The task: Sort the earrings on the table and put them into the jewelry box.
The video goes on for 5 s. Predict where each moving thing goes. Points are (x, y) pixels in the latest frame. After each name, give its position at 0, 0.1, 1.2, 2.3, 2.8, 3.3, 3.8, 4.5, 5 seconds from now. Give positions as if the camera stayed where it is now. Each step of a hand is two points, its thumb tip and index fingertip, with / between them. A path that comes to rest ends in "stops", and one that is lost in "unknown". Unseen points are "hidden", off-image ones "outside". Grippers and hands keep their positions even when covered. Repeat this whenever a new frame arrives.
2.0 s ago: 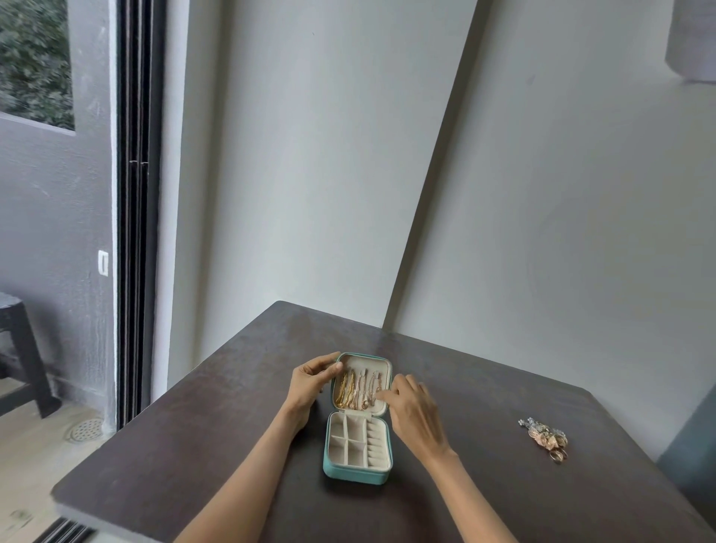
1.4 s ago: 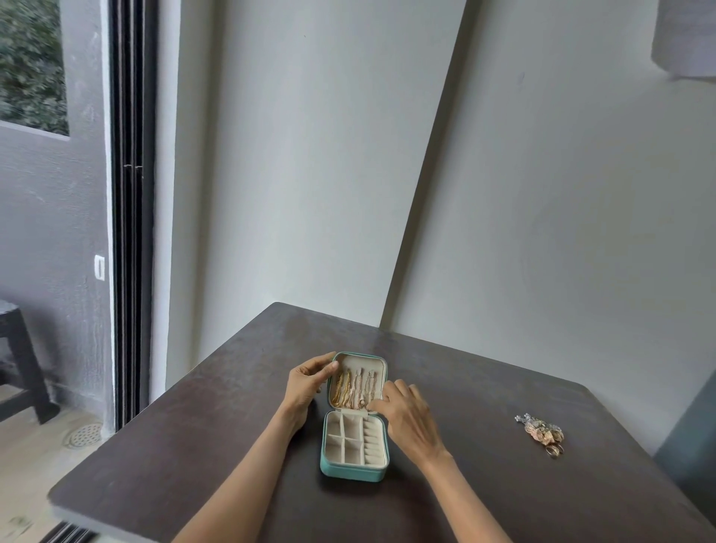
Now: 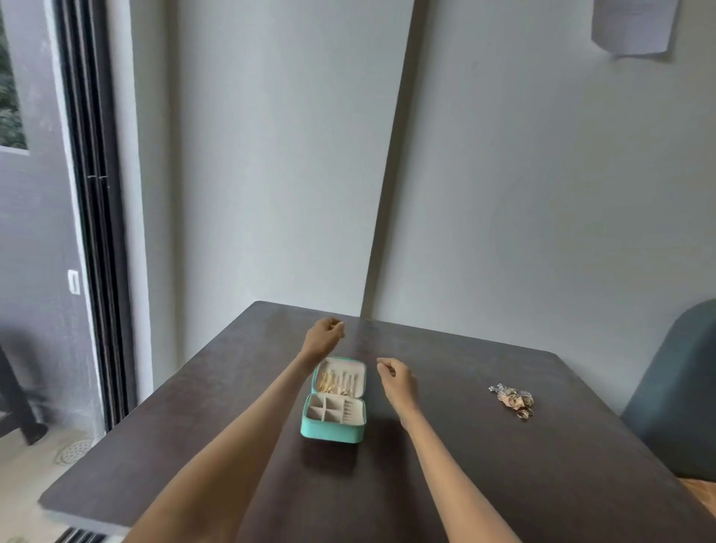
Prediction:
rose-gold earring: (508, 399) (508, 399) hidden (498, 391) (432, 392) (336, 393) (326, 426) (327, 436) (327, 436)
rose-gold earring: (516, 403) (516, 403) hidden (519, 393) (449, 375) (348, 389) (339, 423) (345, 422) (334, 427)
left hand: (345, 328)/(349, 335) (371, 338)/(379, 341) (501, 397)/(501, 399) (496, 397)/(492, 394) (425, 340)/(426, 348) (339, 392)/(332, 385) (335, 414)/(323, 414) (332, 391)/(327, 402) (335, 381)/(327, 400)
right hand: (381, 367)/(378, 364) (393, 367)/(388, 363) (525, 411)/(515, 409) (524, 393)/(521, 399) (454, 358)/(449, 362) (348, 380)/(346, 381) (340, 407)/(341, 422) (351, 400)/(346, 415) (350, 398)/(344, 412)

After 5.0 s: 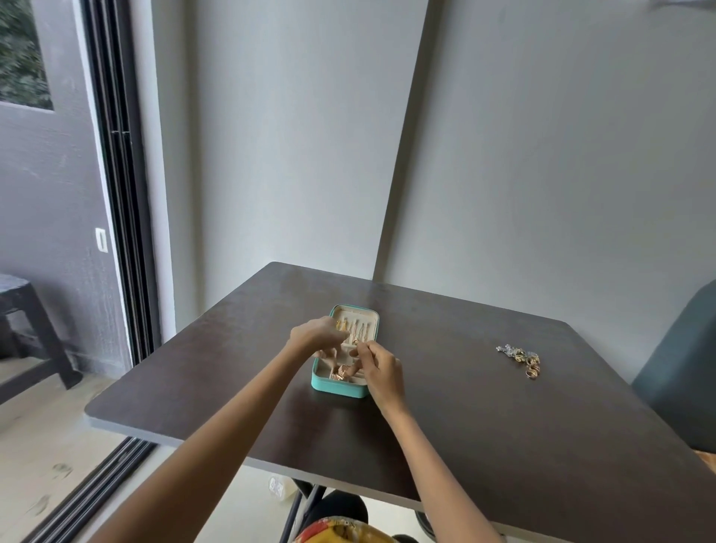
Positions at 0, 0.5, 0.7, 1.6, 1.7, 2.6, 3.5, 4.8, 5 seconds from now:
gold sunburst earring: hidden hidden hidden (519, 351) (519, 351) (510, 345) (494, 328) (328, 351) (328, 352)
gold sunburst earring: hidden hidden hidden (525, 356) (525, 356) (517, 352) (519, 325) (339, 341) (337, 344)
left hand: (347, 330)/(339, 347) (353, 328)/(345, 347) (365, 325)/(360, 341) (509, 356)/(511, 346) (516, 355)/(518, 345) (508, 337)/(503, 333) (489, 328)/(493, 325) (326, 342)/(321, 345) (327, 327)/(326, 338)
right hand: (361, 344)/(354, 357) (355, 342)/(350, 351) (378, 335)/(367, 346) (530, 372)/(528, 363) (529, 370)/(525, 363) (525, 350)/(519, 342) (521, 321)/(517, 325) (342, 342)/(338, 339) (342, 341)/(335, 344)

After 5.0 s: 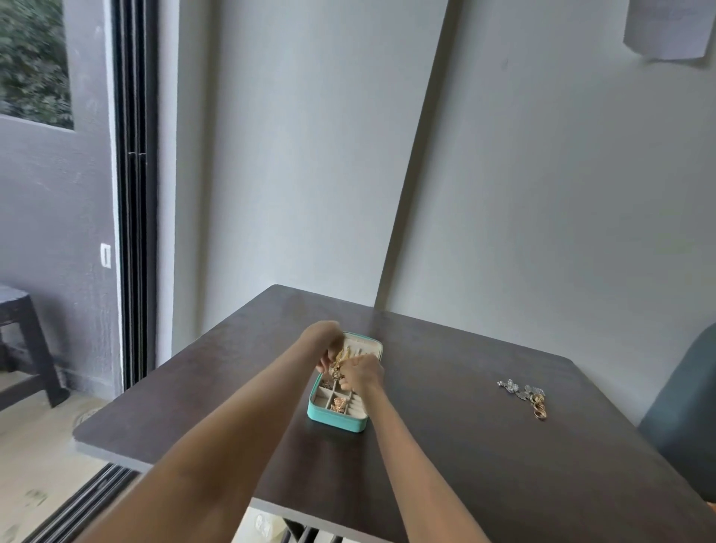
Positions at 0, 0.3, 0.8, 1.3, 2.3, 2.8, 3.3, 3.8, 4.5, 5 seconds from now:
silver cluster earring: (512, 386) (512, 386) (512, 386) (512, 386) (512, 386) (513, 386) (508, 375) (505, 364) (491, 354) (455, 336)
silver cluster earring: (536, 393) (536, 393) (536, 393) (536, 393) (536, 393) (536, 393) (536, 393) (536, 393) (525, 368) (471, 346)
left hand: (328, 354)/(326, 365) (327, 340)/(322, 351) (328, 346)/(327, 359) (350, 353)/(350, 360) (519, 387)/(510, 375) (509, 381)/(512, 381) (525, 391)/(516, 385) (508, 364)/(505, 363) (490, 358)/(492, 350) (448, 332)/(462, 329)
right hand: (341, 369)/(334, 372) (337, 361)/(328, 366) (350, 359)/(345, 367) (357, 355)/(354, 363) (544, 405)/(542, 400) (543, 406)/(531, 399) (559, 408)/(552, 396) (552, 395)/(543, 391) (528, 361)/(529, 362) (474, 341)/(468, 333)

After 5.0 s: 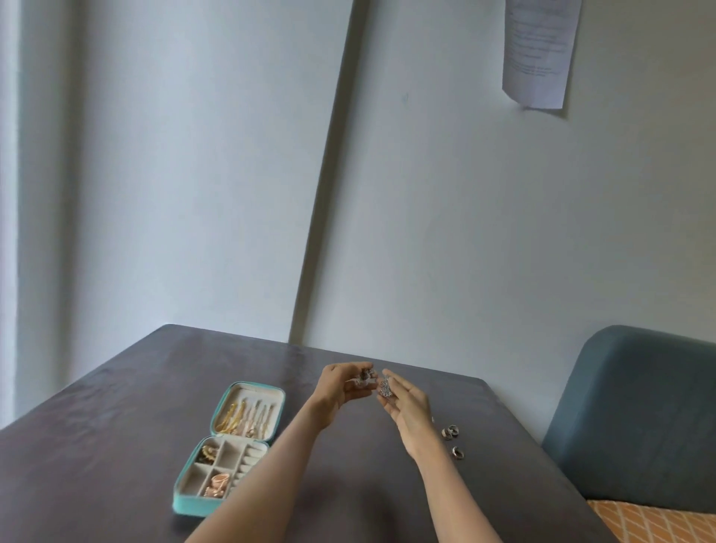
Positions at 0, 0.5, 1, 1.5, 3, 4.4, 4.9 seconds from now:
silver cluster earring: (367, 376) hidden hidden hidden (228, 457) stops
silver cluster earring: (384, 386) hidden hidden hidden (231, 452) stops
silver dangling earring: hidden hidden hidden hidden (419, 415) (382, 393) (384, 389)
silver dangling earring: hidden hidden hidden hidden (438, 416) (406, 406) (398, 405)
left hand: (359, 373)/(373, 368) (251, 413)/(246, 407) (229, 433)/(235, 415) (250, 404)/(250, 415) (421, 403)/(424, 406) (385, 377)/(389, 376) (386, 378)/(391, 373)
right hand: (386, 381)/(380, 373) (273, 417)/(268, 415) (246, 433)/(238, 440) (264, 417)/(255, 430) (447, 406)/(444, 408) (392, 377)/(387, 382) (390, 375)/(388, 375)

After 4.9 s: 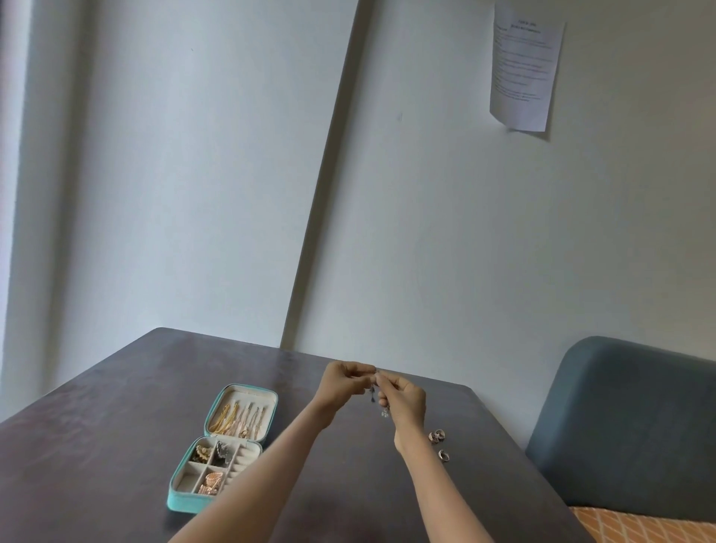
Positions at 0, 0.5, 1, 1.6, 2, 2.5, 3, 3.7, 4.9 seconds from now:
silver dangling earring: (373, 391) (366, 394) (345, 387) (304, 385) (292, 398) (294, 392) (293, 391) (225, 413) (190, 467)
silver dangling earring: (385, 406) (384, 409) (364, 389) (330, 393) (311, 392) (304, 387) (307, 388) (251, 403) (203, 454)
left hand: (375, 380)/(379, 375) (366, 379)/(370, 379) (347, 371)/(354, 371) (316, 365)/(321, 368) (311, 378)/(313, 378) (301, 374)/(304, 376) (303, 375)/(308, 373) (224, 403)/(228, 406) (184, 450)/(189, 447)
right hand: (379, 378)/(376, 378) (373, 385)/(367, 377) (369, 392)/(359, 372) (335, 380)/(327, 369) (317, 372)/(311, 374) (307, 383)/(312, 375) (307, 377)/(306, 373) (250, 385)/(247, 391) (202, 442)/(202, 435)

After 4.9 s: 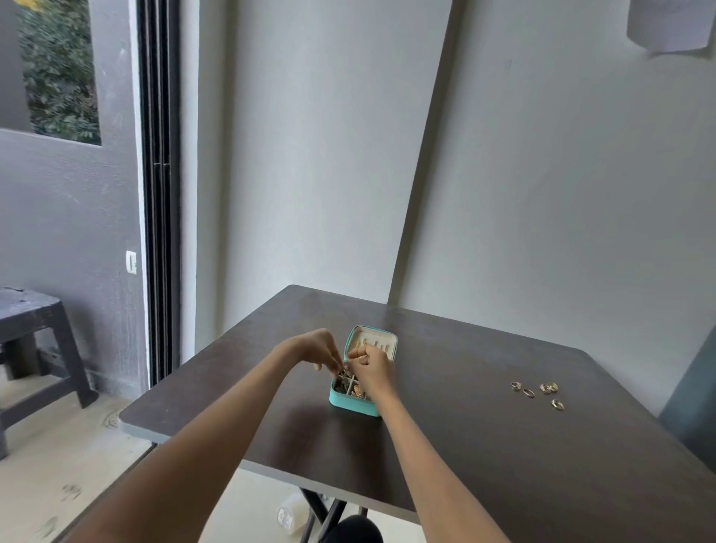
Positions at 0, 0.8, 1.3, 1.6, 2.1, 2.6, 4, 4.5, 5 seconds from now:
small gold ring: (516, 386) (516, 386) (516, 386) (516, 386) (502, 372) (417, 351) (382, 372) stops
left hand: (335, 366)/(336, 366) (415, 345)/(420, 346) (507, 387)/(509, 379) (518, 379)/(511, 375) (499, 372)/(503, 375) (416, 355)/(412, 356) (369, 369)/(382, 369) (371, 370)/(377, 366) (374, 367)/(385, 361)
right hand: (348, 361)/(347, 357) (425, 349)/(420, 354) (540, 396)/(535, 389) (530, 386)/(529, 379) (505, 377)/(502, 368) (413, 352)/(414, 348) (389, 368)/(384, 366) (389, 371)/(383, 371) (382, 372)/(388, 370)

